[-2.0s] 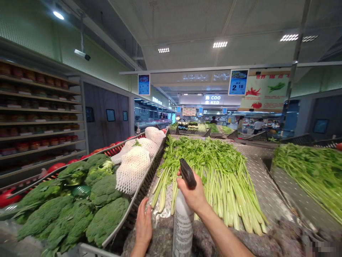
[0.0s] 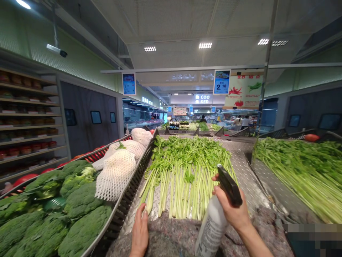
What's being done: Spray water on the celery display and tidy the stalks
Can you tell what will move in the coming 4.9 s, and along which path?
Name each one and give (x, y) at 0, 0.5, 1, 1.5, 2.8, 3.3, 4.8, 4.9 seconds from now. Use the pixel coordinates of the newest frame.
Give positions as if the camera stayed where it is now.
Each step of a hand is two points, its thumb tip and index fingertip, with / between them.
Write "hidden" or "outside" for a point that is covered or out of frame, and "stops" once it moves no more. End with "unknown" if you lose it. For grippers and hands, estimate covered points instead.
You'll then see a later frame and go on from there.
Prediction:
white spray bottle with black trigger head: (215, 218) (210, 213) (215, 216) (224, 220) (239, 223) (259, 232) (229, 209) (228, 210)
left hand: (145, 211)/(145, 204) (161, 175)/(161, 170) (167, 169)/(168, 165) (172, 168)/(173, 163) (184, 169)/(184, 164) (187, 168)/(187, 163) (173, 164)/(174, 159) (172, 165)/(172, 159)
right hand: (214, 186)/(214, 177) (205, 173)/(205, 171) (210, 176)/(210, 172) (224, 183)/(223, 178) (239, 189)/(238, 181) (256, 195)/(254, 188) (229, 177)/(229, 170) (227, 178)/(227, 171)

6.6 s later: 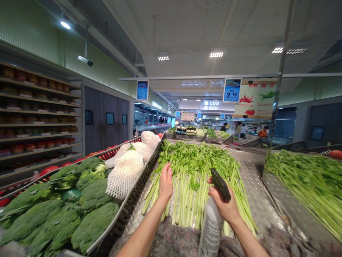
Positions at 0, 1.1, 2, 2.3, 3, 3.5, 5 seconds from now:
white spray bottle with black trigger head: (213, 222) (189, 222) (197, 216) (204, 213) (210, 215) (214, 216) (240, 223)
left hand: (170, 169)/(171, 164) (163, 170)/(164, 166) (163, 172)/(165, 167) (163, 171)/(165, 166) (168, 170)/(169, 165) (168, 168)/(170, 164) (175, 169)/(176, 165)
right hand: (210, 187)/(209, 180) (185, 192)/(183, 182) (197, 183)/(197, 176) (203, 182)/(203, 173) (209, 185)/(210, 176) (216, 184)/(217, 178) (242, 188)/(243, 182)

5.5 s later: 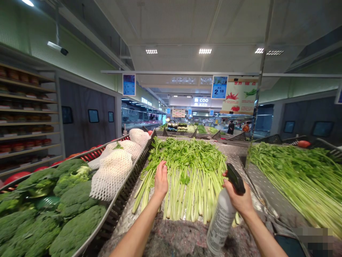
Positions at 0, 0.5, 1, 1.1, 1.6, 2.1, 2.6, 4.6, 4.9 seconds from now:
white spray bottle with black trigger head: (224, 211) (219, 212) (202, 208) (199, 206) (180, 204) (171, 212) (186, 210) (184, 230) (194, 216)
left hand: (164, 166)/(166, 162) (163, 166)/(165, 162) (159, 165)/(161, 161) (158, 165)/(160, 161) (146, 168)/(148, 163) (141, 173)/(144, 168) (156, 201)/(157, 196) outside unknown
right hand: (224, 180)/(224, 174) (216, 179)/(216, 172) (200, 175)/(200, 168) (196, 174)/(196, 167) (178, 173)/(177, 166) (167, 179)/(167, 171) (191, 183)/(189, 176) (188, 198)/(189, 189) (198, 189)/(195, 183)

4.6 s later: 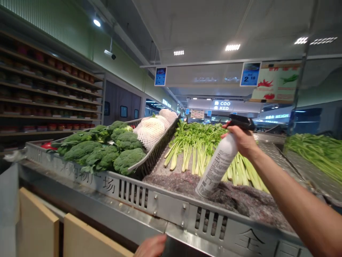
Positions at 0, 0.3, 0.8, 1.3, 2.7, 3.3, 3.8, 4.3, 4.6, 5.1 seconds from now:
white spray bottle with black trigger head: (221, 158) (227, 158) (214, 153) (211, 157) (225, 160) (231, 161) (246, 162) (251, 165) (251, 167) (265, 173)
right hand: (226, 128)/(227, 124) (234, 130)/(231, 125) (217, 125)/(214, 124) (214, 123)/(213, 121) (225, 124)/(225, 124) (237, 124)/(238, 124) (251, 126)/(252, 125) (253, 126)/(255, 126) (251, 127)/(252, 127) (264, 129)/(264, 129)

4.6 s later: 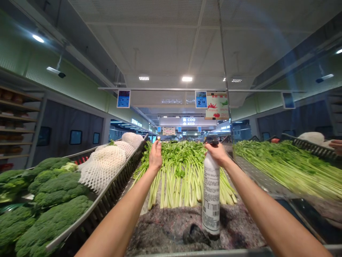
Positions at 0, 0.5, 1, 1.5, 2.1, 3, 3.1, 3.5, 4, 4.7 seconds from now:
white spray bottle with black trigger head: (212, 187) (223, 190) (214, 189) (220, 191) (214, 193) (188, 190) (187, 189) (181, 190) (181, 190) (203, 184)
left hand: (159, 143)/(158, 140) (164, 143)/(163, 140) (168, 142)/(166, 139) (173, 152)/(169, 148) (165, 152)/(163, 148) (152, 151)/(151, 148) (151, 151)/(150, 148) (147, 150)/(146, 147) (148, 150)/(148, 147) (151, 148)/(151, 145)
right hand: (204, 147)/(206, 147) (214, 148)/(214, 148) (200, 147)/(202, 148) (213, 149)/(213, 148) (201, 150)/(203, 149) (171, 154)/(172, 152) (170, 153)/(171, 151) (171, 149)/(171, 146) (172, 150)/(173, 148) (201, 146)/(202, 143)

